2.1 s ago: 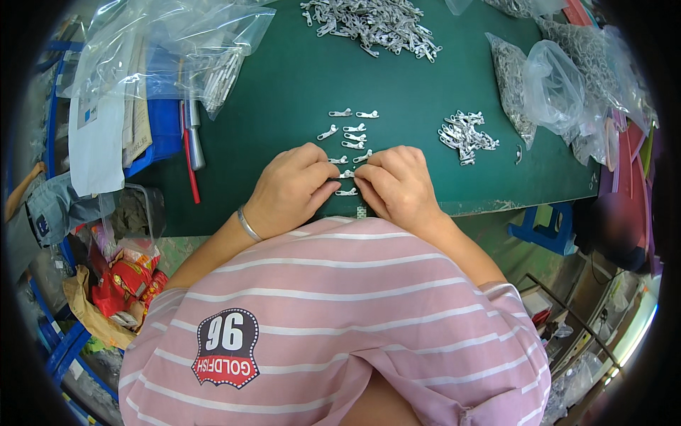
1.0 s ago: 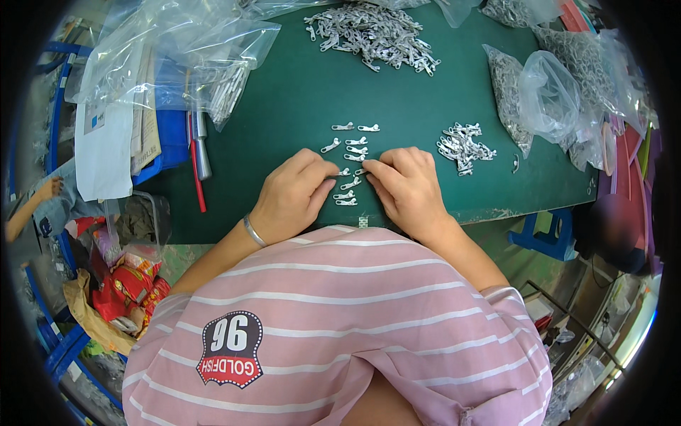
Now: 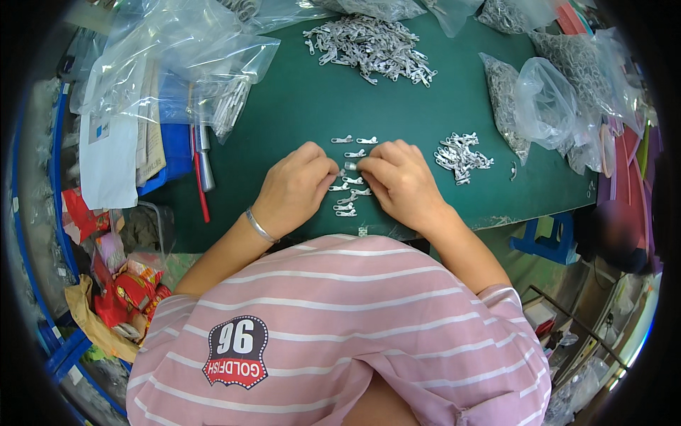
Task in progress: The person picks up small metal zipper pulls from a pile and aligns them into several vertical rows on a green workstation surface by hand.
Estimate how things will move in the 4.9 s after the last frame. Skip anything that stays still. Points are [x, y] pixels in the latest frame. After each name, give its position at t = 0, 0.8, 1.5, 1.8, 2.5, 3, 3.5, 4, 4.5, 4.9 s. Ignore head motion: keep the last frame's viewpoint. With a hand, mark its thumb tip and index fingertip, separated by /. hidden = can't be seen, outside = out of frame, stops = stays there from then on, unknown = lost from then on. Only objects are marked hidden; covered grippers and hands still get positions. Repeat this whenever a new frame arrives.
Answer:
silver zipper pull: [342, 140] [341, 148] [335, 156] stops
silver zipper pull: [367, 141] [366, 150] [365, 159] stops
silver zipper pull: hidden hidden hidden hidden hidden [391, 127] [394, 131] [390, 138] [385, 146] [388, 153]
silver zipper pull: hidden hidden hidden hidden hidden hidden hidden [382, 119] [373, 127] [375, 135]
left hand: [329, 175]/[334, 165] [336, 152]/[335, 147] [322, 114]/[328, 94] [336, 89]/[339, 67] [356, 105]/[358, 89] [346, 115]/[352, 101] [346, 113]/[352, 98] [360, 119]/[368, 109] [365, 139]/[362, 132] [365, 139]/[368, 131]
right hand: [368, 174]/[362, 167] [373, 150]/[374, 147] [379, 131]/[370, 121] [378, 104]/[361, 90] [385, 110]/[381, 99] [404, 119]/[397, 108] [404, 134]/[403, 128] [389, 147]/[389, 140] [392, 153]/[392, 149] [395, 125]/[389, 120]

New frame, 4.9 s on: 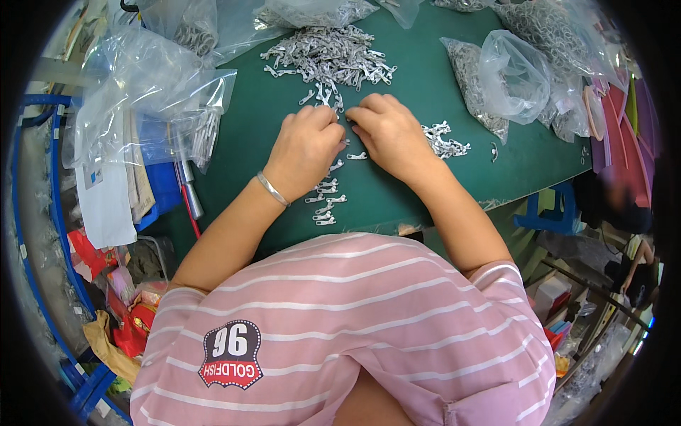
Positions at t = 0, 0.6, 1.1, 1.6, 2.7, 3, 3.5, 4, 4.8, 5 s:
silver zipper pull: [345, 142] [334, 149] stops
left hand: [337, 147]/[338, 140] [324, 151]/[324, 142] [314, 124]/[310, 118] [311, 132]/[314, 127] [306, 114]/[308, 104] [306, 110]/[306, 106] [297, 129]/[295, 125] [309, 141]/[312, 134] [320, 163]/[322, 155] [325, 166]/[328, 159]
right hand: [364, 129]/[356, 124] [364, 133]/[358, 127] [355, 116]/[352, 111] [381, 107]/[379, 103] [337, 111]/[330, 104] [337, 105]/[332, 100] [368, 138]/[374, 132] [378, 141]/[379, 136] [366, 155]/[366, 150] [359, 166]/[359, 161]

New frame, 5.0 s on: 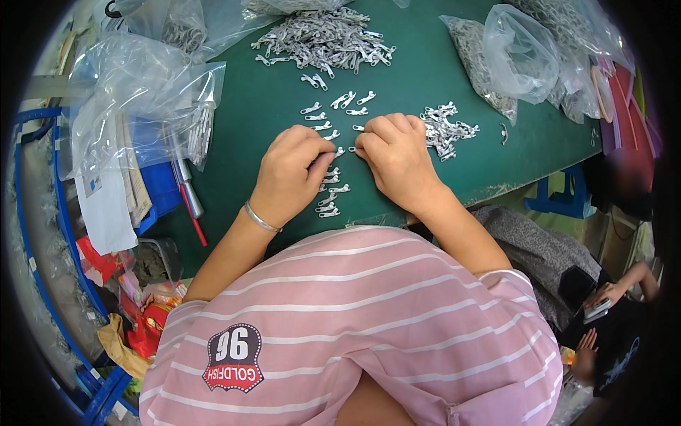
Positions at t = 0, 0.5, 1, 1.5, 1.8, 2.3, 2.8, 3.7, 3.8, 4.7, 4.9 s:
silver zipper pull: [360, 128] [360, 128] [360, 128] [360, 128] [360, 128] [354, 134] [349, 140] hidden hidden hidden hidden
silver zipper pull: [321, 126] [321, 126] [321, 126] [321, 126] [321, 126] [321, 126] [321, 126] [321, 126] [321, 126] [323, 130] [321, 143]
silver zipper pull: [356, 111] [356, 111] [356, 111] [356, 111] [356, 111] [356, 111] [356, 111] [356, 111] [356, 111] [356, 158] [357, 158]
left hand: [326, 153]/[328, 146] [308, 144]/[311, 137] [311, 136]/[313, 130] [302, 130]/[304, 124] [295, 131]/[298, 124] [301, 156]/[305, 145] [292, 160]/[295, 148] [298, 160]/[300, 149] [298, 160]/[300, 149] [300, 164]/[297, 157] [293, 162]/[292, 155]
right hand: [362, 151]/[361, 146] [414, 134]/[411, 128] [367, 130]/[364, 125] [335, 146]/[333, 142] [440, 128]/[439, 124] [357, 153]/[350, 148] [380, 144]/[376, 139] [337, 168]/[336, 163] [331, 167]/[331, 164] [344, 131]/[337, 128] [339, 145]/[332, 142]

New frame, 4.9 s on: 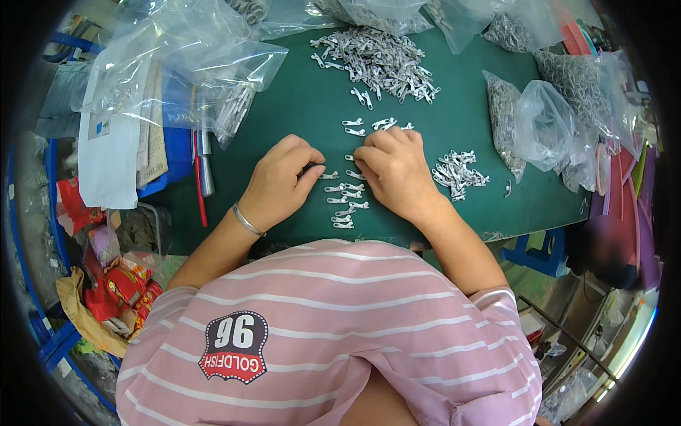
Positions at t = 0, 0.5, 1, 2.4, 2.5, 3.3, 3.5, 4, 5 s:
silver zipper pull: [355, 132] [355, 132] [354, 147] stops
silver zipper pull: [352, 122] [353, 124] [341, 146] stops
left hand: [317, 167]/[318, 160] [343, 125]/[348, 115] [331, 145]/[335, 140] [341, 102]/[344, 96] [343, 103]/[345, 97] [317, 123]/[322, 110] [314, 130]/[320, 117] [330, 135]/[336, 122] [316, 144]/[320, 134]
right hand: [364, 163]/[359, 158] [396, 132]/[394, 127] [382, 128]/[376, 123] [413, 108]/[409, 103] [404, 124]/[399, 118] [407, 116]/[406, 111] [425, 133]/[422, 127] [390, 125]/[387, 120] [405, 131]/[400, 126]

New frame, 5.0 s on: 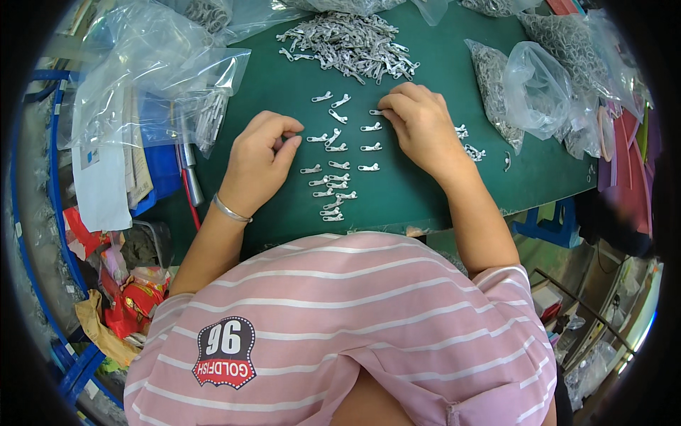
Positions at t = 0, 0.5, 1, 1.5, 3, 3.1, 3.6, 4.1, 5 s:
silver zipper pull: [371, 127] [370, 132] [413, 125] hidden hidden hidden hidden hidden hidden
left hand: [296, 139]/[299, 129] [309, 142]/[314, 132] [301, 144]/[306, 134] [323, 144]/[328, 137] [308, 144]/[311, 136] [306, 143]/[310, 137] [280, 136]/[283, 123] [310, 170]/[308, 161] [313, 175]/[313, 167]
right hand: [389, 113]/[382, 108] [383, 134]/[378, 130] [422, 129]/[422, 127] [379, 150]/[377, 146] [348, 152]/[344, 147] [348, 156]/[343, 149] [389, 131]/[393, 128] [368, 161]/[368, 155] [449, 144]/[454, 146]

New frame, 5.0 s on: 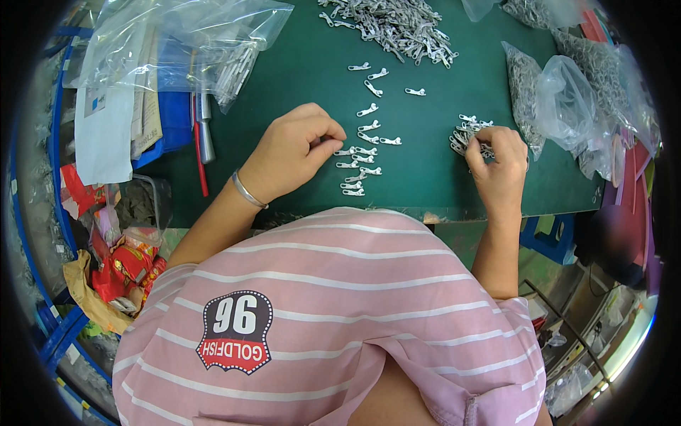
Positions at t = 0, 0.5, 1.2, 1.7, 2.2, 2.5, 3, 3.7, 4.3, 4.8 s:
left hand: [336, 146]/[338, 137] [338, 141]/[338, 136] [343, 138]/[345, 131] [344, 130]/[346, 122] [339, 135]/[343, 129] [358, 140]/[360, 135] [333, 127]/[340, 121] [348, 134]/[350, 129] [342, 158]/[345, 152] [331, 149]/[337, 145]
right hand: [476, 138]/[481, 140] [460, 148]/[466, 148] [385, 156]/[380, 143] [382, 164]/[387, 158] [467, 143]/[472, 136] [389, 158]/[386, 148] [394, 155]/[399, 149] [376, 146]/[376, 138] [380, 172]/[379, 164] [379, 171]/[380, 167]

